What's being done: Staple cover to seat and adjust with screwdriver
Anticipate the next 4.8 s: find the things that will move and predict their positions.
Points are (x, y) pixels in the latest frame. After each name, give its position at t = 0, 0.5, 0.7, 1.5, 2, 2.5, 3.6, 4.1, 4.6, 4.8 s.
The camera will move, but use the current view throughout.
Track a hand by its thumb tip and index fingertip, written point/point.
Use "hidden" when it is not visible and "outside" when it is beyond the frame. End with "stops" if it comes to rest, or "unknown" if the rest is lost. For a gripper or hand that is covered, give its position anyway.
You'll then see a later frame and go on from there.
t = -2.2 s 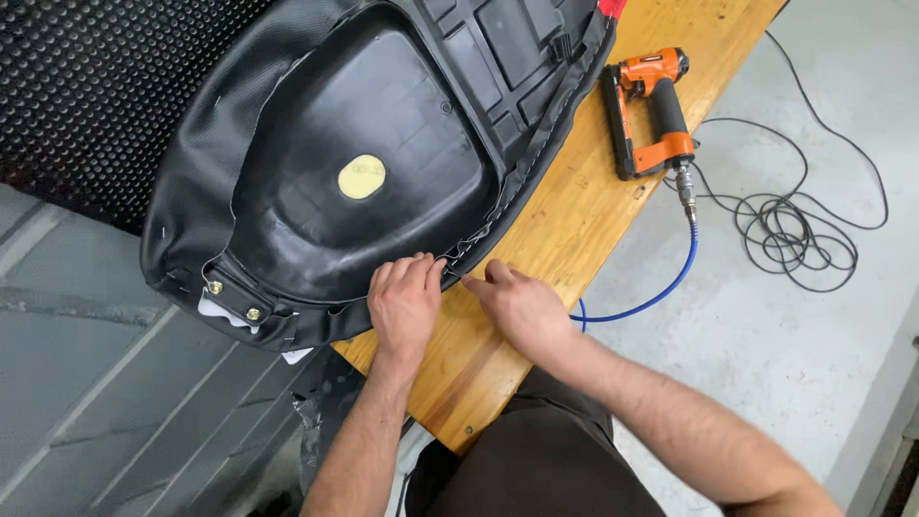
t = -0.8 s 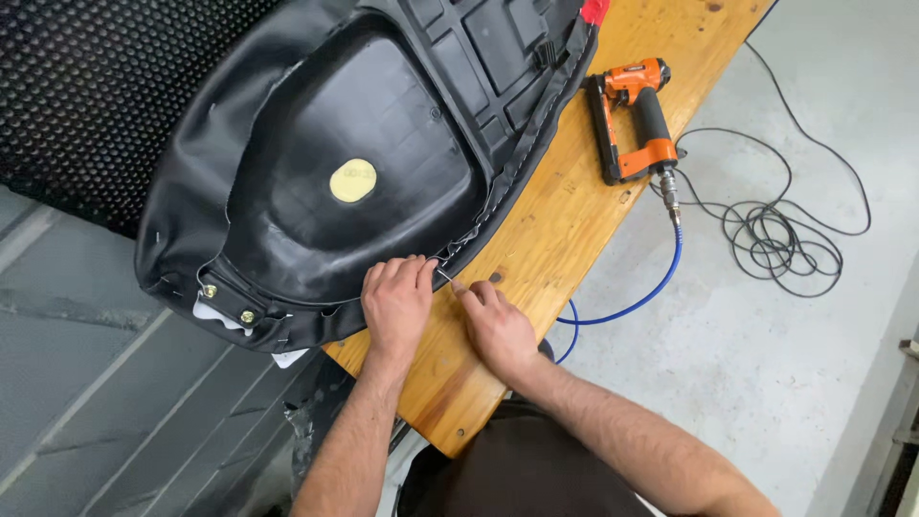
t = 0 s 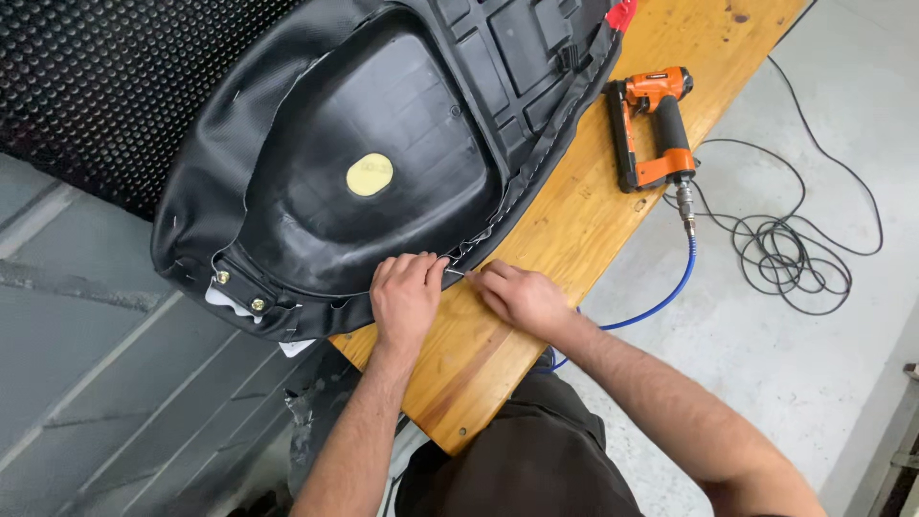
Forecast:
small clear-handled screwdriver: (477, 279) (483, 284) (484, 304) (457, 274) (492, 263) (483, 278) (471, 278) (466, 276) (467, 270) (472, 272)
left hand: (444, 259)/(434, 259) (447, 259)/(435, 258) (447, 259)/(435, 259) (441, 258)/(435, 259) (452, 284)/(432, 275) (446, 276)/(438, 274) (445, 274)/(442, 276) stops
right hand: (483, 292)/(479, 290) (480, 293)/(481, 284) (480, 313)/(480, 302) (456, 280)/(453, 271) (479, 265)/(474, 261) (463, 287)/(465, 273) (458, 288)/(459, 269) (454, 286)/(460, 274) (452, 290)/(460, 287) (456, 285)/(458, 284)

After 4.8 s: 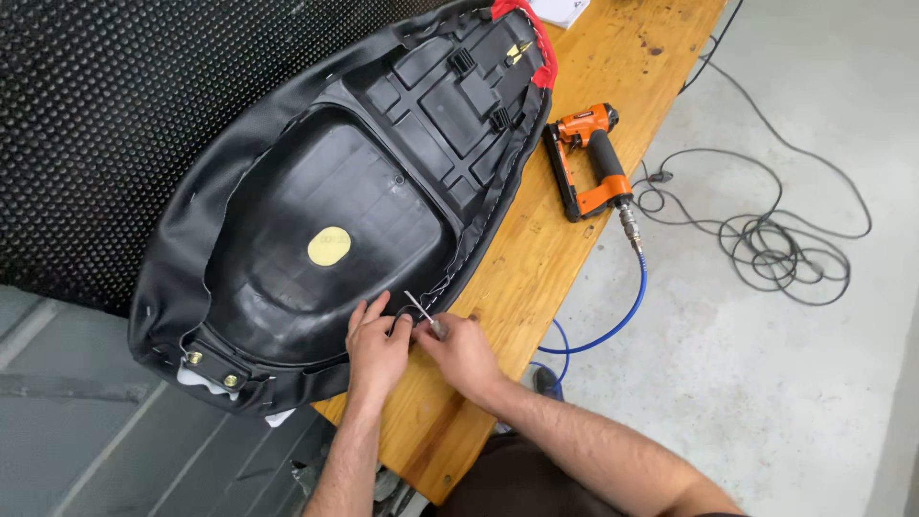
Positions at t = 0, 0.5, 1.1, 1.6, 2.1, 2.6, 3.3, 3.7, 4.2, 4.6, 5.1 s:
left hand: (407, 319)/(411, 326) (408, 320)/(411, 324) (407, 317)/(410, 320) (405, 319)/(408, 323) (405, 341)/(400, 332) (406, 334)/(409, 332) (404, 330)/(403, 326) (402, 332)/(400, 329) (405, 328)/(408, 330) (407, 335)/(408, 334) (412, 335)/(409, 334)
right hand: (416, 334)/(420, 332) (411, 330)/(420, 321) (420, 340)/(425, 325) (408, 336)/(423, 321) (435, 322)/(429, 314) (432, 323)/(426, 319) (418, 337)/(417, 326) (415, 332)/(420, 327) (423, 338)/(417, 325) (416, 338)/(417, 327) (422, 335)/(429, 327)

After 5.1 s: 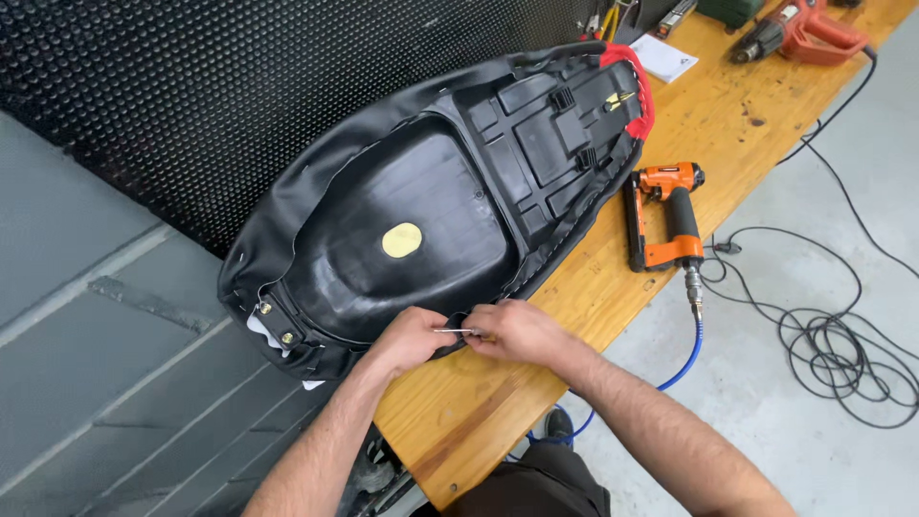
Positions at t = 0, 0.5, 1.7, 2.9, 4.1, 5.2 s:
orange pneumatic staple gun: (665, 214) (665, 214) (665, 214) (665, 213) (493, 358) (486, 351)
small clear-handled screwdriver: (468, 332) (473, 330) (472, 389) stops
left hand: (455, 340)/(452, 338) (453, 338)/(452, 335) (454, 329)/(433, 341) (459, 327)/(441, 332) (457, 330)/(439, 330) (458, 329)/(436, 337)
right hand: (469, 343)/(477, 336) (474, 343)/(476, 333) (453, 325)/(453, 313) (661, 221)/(686, 231) (480, 357)/(509, 385) (479, 342)/(498, 368)

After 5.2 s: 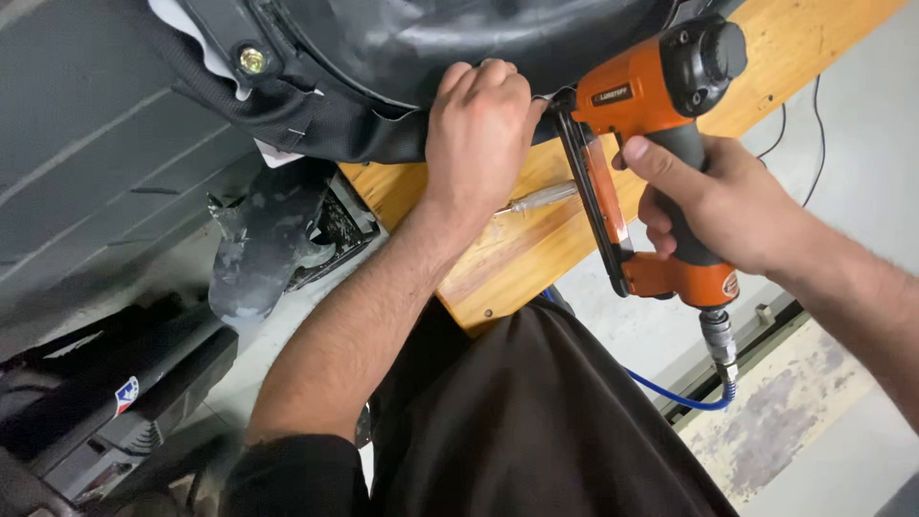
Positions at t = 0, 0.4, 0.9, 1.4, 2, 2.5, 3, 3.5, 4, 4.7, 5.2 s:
black motorcycle seat with cover: (445, 14) (445, 14) (445, 14) (445, 14) (445, 14) (445, 14) (445, 14) (445, 14) (445, 14) (445, 14) outside
orange pneumatic staple gun: (653, 165) (647, 167) (649, 180) (695, 175) (692, 175) (648, 177) (625, 178) (615, 183) (623, 180) (764, 247) (883, 292)
left hand: (541, 106)/(513, 113) (540, 96)/(516, 113) (543, 102)/(517, 103) (543, 107)/(509, 109) (550, 134)/(499, 115) (534, 110)/(503, 96) (523, 93)/(505, 95) (530, 94)/(506, 89) (533, 98)/(504, 79) (499, 100)/(464, 115) unknown
right hand: (627, 144)/(629, 189) (615, 143)/(621, 192) (602, 154)/(629, 216) (651, 150)/(653, 199) (658, 160)/(667, 237) (621, 161)/(637, 237) (602, 158)/(629, 236) (590, 168)/(586, 199) (579, 159)/(601, 217) (704, 220)/(683, 266) (743, 240)/(723, 254)

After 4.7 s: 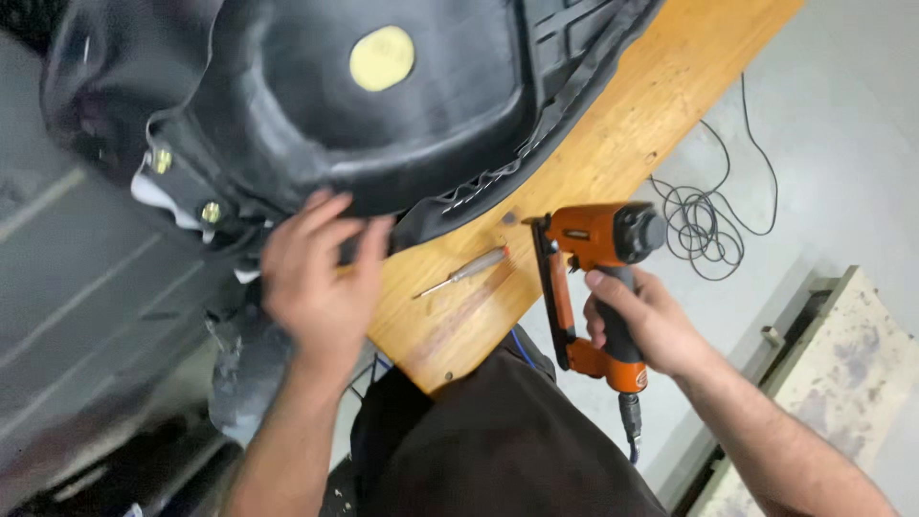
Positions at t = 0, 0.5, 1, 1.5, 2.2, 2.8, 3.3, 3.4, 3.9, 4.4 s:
black motorcycle seat with cover: (409, 36) (445, 7) (459, 11) outside outside stops
orange pneumatic staple gun: (597, 290) (632, 298) (635, 268) (649, 280) (650, 279) (578, 227) (551, 197) (547, 196) (558, 184) (550, 181)
left hand: (388, 218)/(361, 233) outside outside outside outside (476, 157)/(448, 163) (468, 145)/(452, 158) (465, 145)/(450, 158) (459, 147)/(451, 161) (455, 147)/(451, 162)
right hand: (583, 272)/(583, 312) (620, 283)/(614, 296) (638, 272)/(617, 265) (650, 282)/(628, 287) (647, 255)/(620, 289) (559, 205)/(571, 250) (530, 175)/(542, 209) (524, 170)/(535, 206) (541, 147)/(550, 188) (531, 146)/(546, 188)

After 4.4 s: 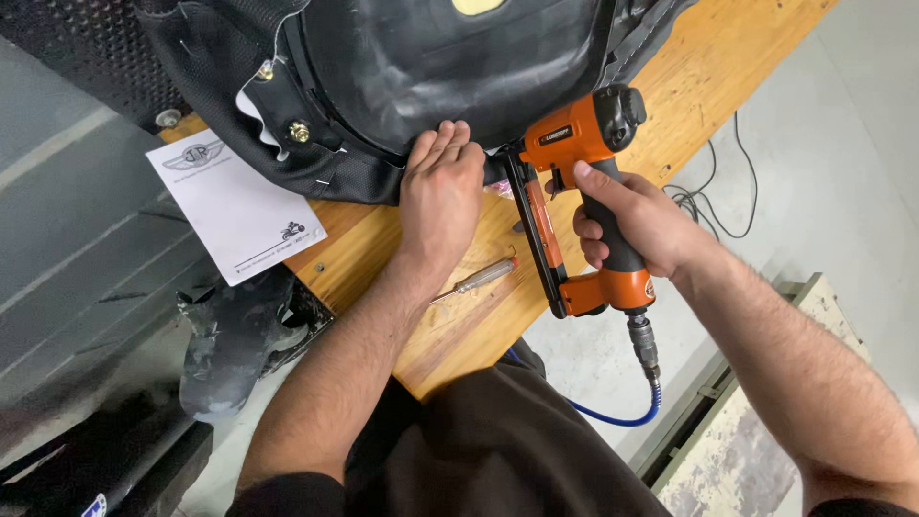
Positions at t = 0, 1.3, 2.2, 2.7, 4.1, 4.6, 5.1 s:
black motorcycle seat with cover: (474, 17) (474, 17) (474, 17) (474, 17) (474, 17) (474, 17) outside
orange pneumatic staple gun: (583, 201) (572, 198) (572, 205) (619, 211) (660, 121) (675, 117) (675, 117)
left hand: (476, 149)/(469, 163) (479, 150)/(468, 164) (483, 151)/(470, 158) (484, 150)/(470, 157) (525, 173)/(502, 186) (507, 189)/(516, 199) (489, 178)/(508, 182)
right hand: (567, 162)/(576, 207) (534, 173)/(563, 216) (541, 173)/(571, 216) (595, 172)/(617, 217) (696, 90)/(684, 110) (727, 103)/(722, 142) (504, 299)/(498, 252)

